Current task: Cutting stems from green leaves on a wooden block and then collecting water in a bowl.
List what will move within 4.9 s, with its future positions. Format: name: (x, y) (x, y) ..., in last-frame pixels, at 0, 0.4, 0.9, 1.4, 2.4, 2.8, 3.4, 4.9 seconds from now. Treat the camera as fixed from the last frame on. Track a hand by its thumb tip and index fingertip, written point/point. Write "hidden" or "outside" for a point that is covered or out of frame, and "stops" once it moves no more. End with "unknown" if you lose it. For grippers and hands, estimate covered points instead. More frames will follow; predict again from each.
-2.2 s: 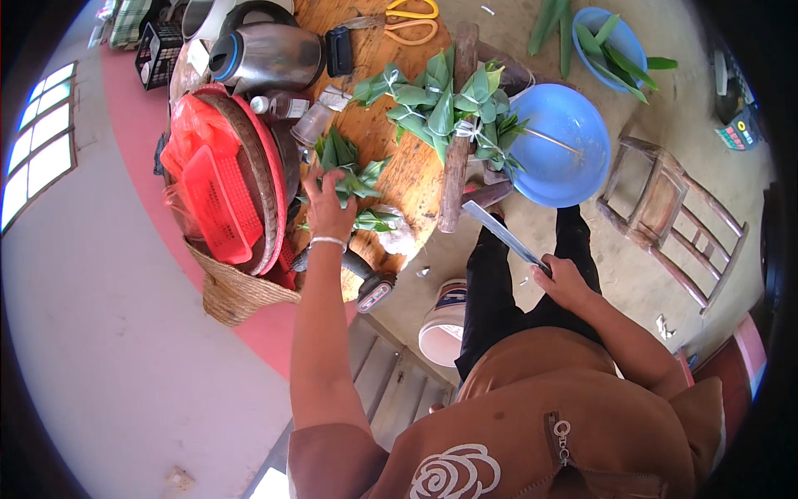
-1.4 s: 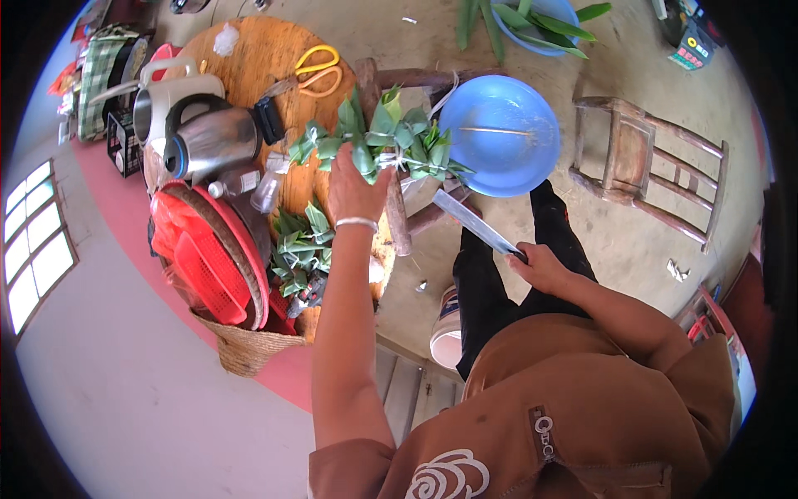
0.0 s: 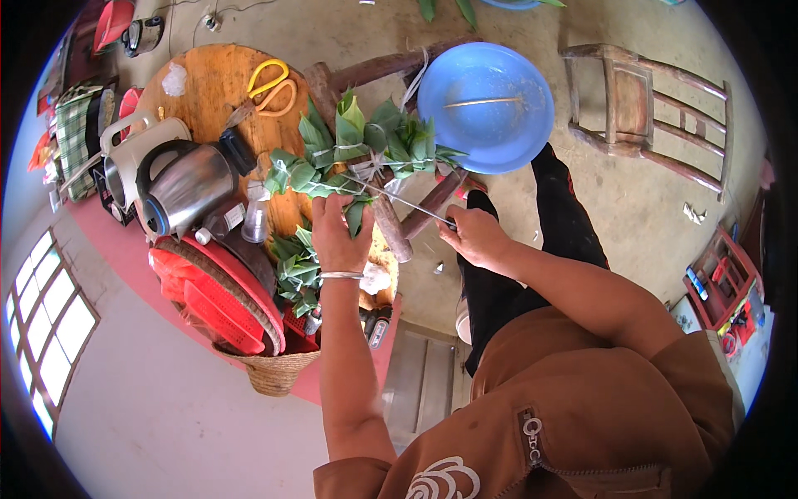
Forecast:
steel kitchen knife: (399, 201) (401, 192) (400, 195) (419, 193) (451, 213) (484, 204) (517, 181) (410, 183)
bunch of leaf-wrapped dumplings: (312, 181) (318, 175) (320, 185) (303, 236) (324, 269) stops
bunch of leaf-wrapped dumplings: (345, 128) (345, 128) (345, 128) (345, 128) (345, 128) (326, 139) (352, 144) (338, 185)
left hand: (367, 210)/(350, 201) (367, 200)/(354, 194) (375, 210)/(361, 206) (301, 257)/(289, 254) (306, 330)/(289, 310) (403, 138)/(384, 86) (394, 160)/(372, 125) (371, 203)/(379, 179)
right hand: (441, 229)/(452, 223) (445, 224)/(456, 222) (448, 227)/(461, 225) (462, 232)/(472, 234) (499, 247)/(508, 247) (523, 236)/(531, 240) (553, 213)/(556, 217) (461, 199)/(477, 197)

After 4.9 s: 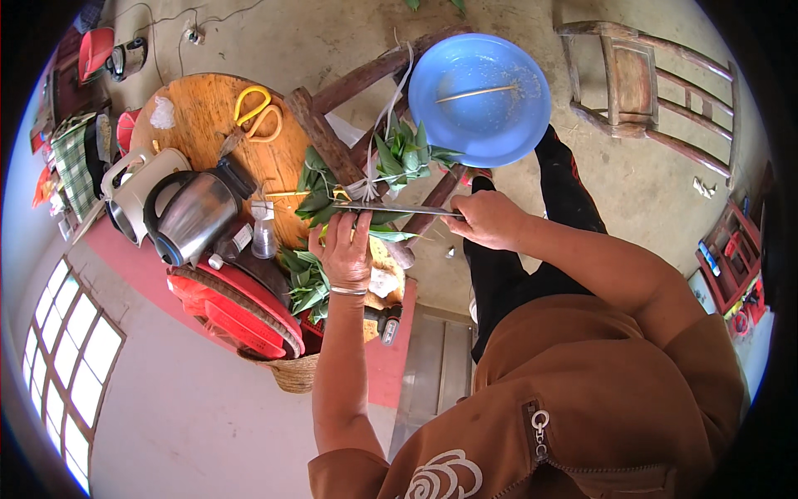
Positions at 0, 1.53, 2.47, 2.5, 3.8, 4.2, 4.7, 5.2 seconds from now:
steel kitchen knife: (399, 210) (432, 234) (567, 183) (570, 180) (477, 221) (463, 207) (469, 205) (470, 213)
bunch of leaf-wrapped dumplings: (334, 206) (308, 255) (294, 218) stops
bunch of leaf-wrapped dumplings: (405, 153) (405, 153) (398, 151) (400, 148) (378, 230) (346, 220) (325, 228) (326, 211)
left hand: (363, 232)/(368, 211) (303, 324)/(301, 311) (418, 151)/(416, 160) (419, 150)/(418, 160) (366, 277)/(348, 266) (333, 255)/(323, 240) (325, 269)/(275, 253) (358, 222)/(309, 206)
right hand: (450, 223)/(466, 218) (477, 258)/(488, 255) (598, 218)/(603, 223) (601, 215)/(605, 220) (537, 244)/(547, 233) (511, 240)/(521, 234) (516, 241)/(529, 237) (516, 247)/(532, 244)

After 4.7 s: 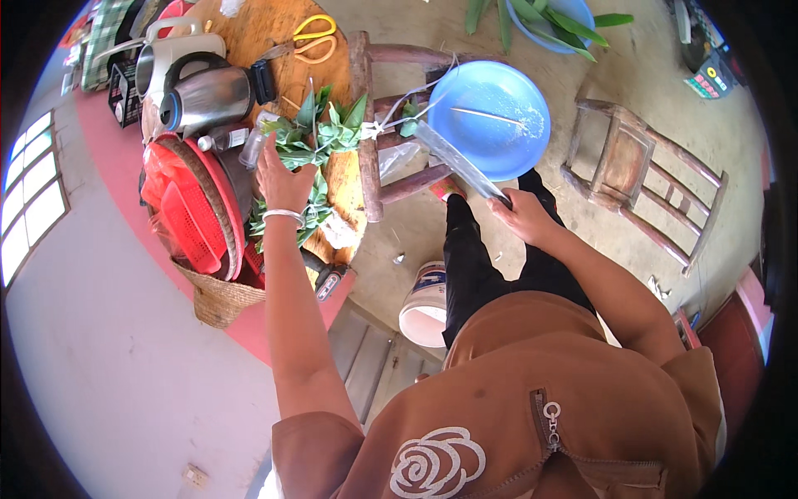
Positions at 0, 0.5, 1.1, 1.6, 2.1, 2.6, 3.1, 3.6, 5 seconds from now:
steel kitchen knife: (459, 162) (456, 172) (444, 170) (389, 158) (373, 154) (396, 156) (389, 159) (463, 175) (506, 189)
bunch of leaf-wrapped dumplings: (327, 135) (332, 125) (325, 152) (335, 148) (327, 148) (341, 145) (326, 166) (284, 227) (285, 202)
left hand: (310, 166)/(275, 132) (358, 142)/(323, 111) (358, 160)/(318, 154) (363, 157)/(328, 152) (356, 158)/(322, 154) (370, 156)/(336, 151) (355, 171)/(319, 172) (256, 236)/(238, 228) (419, 171)/(405, 161)
right hand: (490, 204)/(500, 211) (488, 211)/(500, 218) (476, 209)/(488, 215) (425, 186)/(438, 187) (416, 183)/(430, 186) (434, 183)/(447, 188) (434, 188)/(448, 194) (497, 216)/(504, 220) (530, 226)/(536, 234)

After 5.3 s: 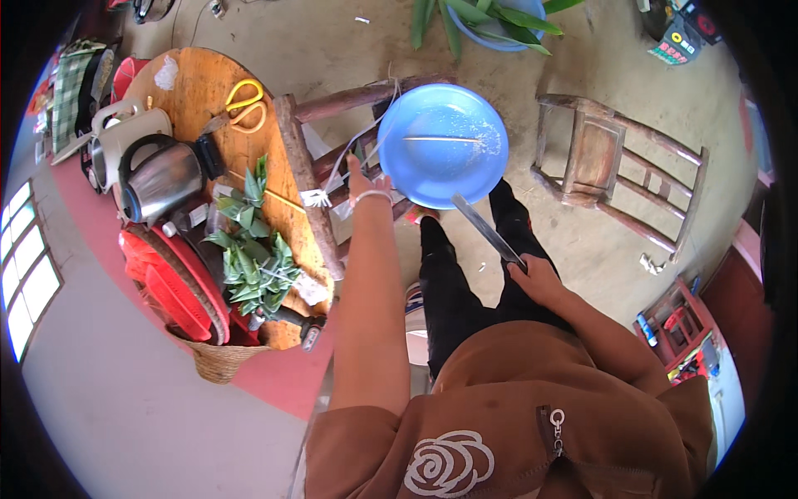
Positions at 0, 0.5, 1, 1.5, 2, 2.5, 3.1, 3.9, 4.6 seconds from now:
steel kitchen knife: (486, 230) (495, 213) (358, 230) (337, 231) (333, 230) (315, 231) (345, 225) (346, 265) (335, 270)
single leaf-wrapped dumpling: (360, 155) (387, 194) (331, 257) (326, 254) (334, 255) (332, 253) (315, 257) (329, 287) (338, 284)
left hand: (356, 156)/(365, 174) (370, 196)/(373, 201) (323, 243)/(319, 241) (321, 238)/(312, 234) (325, 239)/(322, 241) (315, 241)/(321, 248) (300, 253)/(304, 257) (312, 261)/(320, 283) (316, 265)/(335, 280)
right hand: (512, 265)/(523, 271) (528, 251)/(540, 256) (410, 252)/(427, 246) (379, 251)/(397, 248) (370, 249)/(384, 246) (361, 247)/(376, 244) (376, 255)/(390, 255) (378, 291)/(394, 291) (370, 292)/(385, 290)

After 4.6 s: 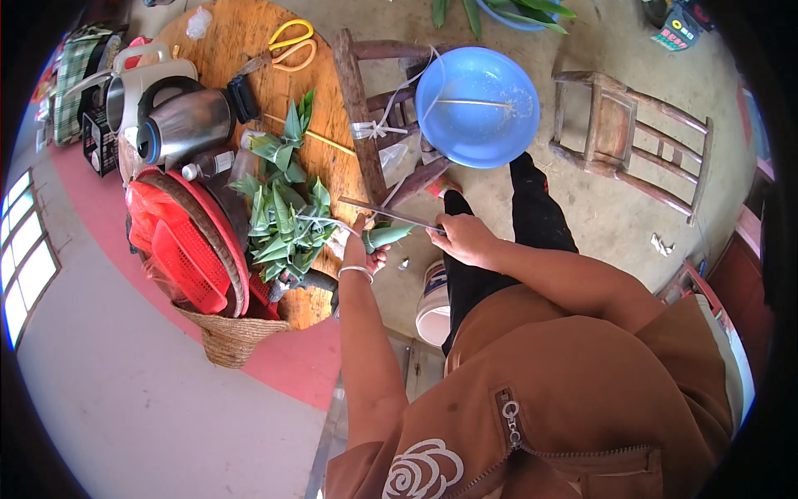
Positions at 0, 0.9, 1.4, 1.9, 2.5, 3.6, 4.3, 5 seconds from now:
steel kitchen knife: (389, 213) (377, 215) (383, 213) (376, 210) (353, 209) (367, 213) (371, 229) (374, 227)
single leaf-wrapped dumpling: (385, 236) (392, 236) (390, 234) (391, 232) (386, 232) (403, 253) (385, 246) (385, 247)
left hand: (361, 214)/(382, 232) (378, 219)/(375, 230) (376, 214)/(375, 213) (377, 212)/(378, 216) (374, 212)/(374, 217) (386, 230)/(387, 226) (365, 230)/(365, 229) (370, 221)/(365, 222)
right hand: (431, 235)/(445, 234) (422, 233)/(435, 228) (430, 233)/(443, 228) (420, 229)/(431, 223) (400, 230)/(413, 225) (415, 232)/(429, 228) (419, 251)/(432, 241) (417, 252)/(432, 249)

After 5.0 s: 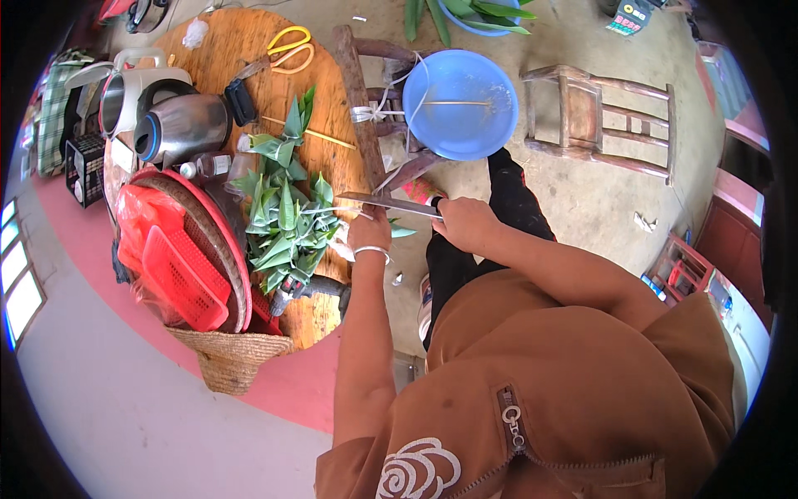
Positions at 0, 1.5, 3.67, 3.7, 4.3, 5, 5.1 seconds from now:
single leaf-wrapped dumpling: (398, 231) hidden (411, 222) (410, 221) (417, 228) (408, 218) (405, 218)
left hand: (381, 204)/(374, 208) (378, 219)/(378, 204) (382, 209)/(385, 216) (382, 208)/(385, 216) (389, 212)/(397, 220) (383, 201)/(389, 203) (382, 200)/(387, 201)
right hand: (437, 222)/(450, 219) (425, 225)/(437, 220) (436, 215)/(447, 210) (436, 215)/(447, 211) (439, 214)/(449, 213) (428, 216)/(439, 212) (425, 214)/(435, 210)

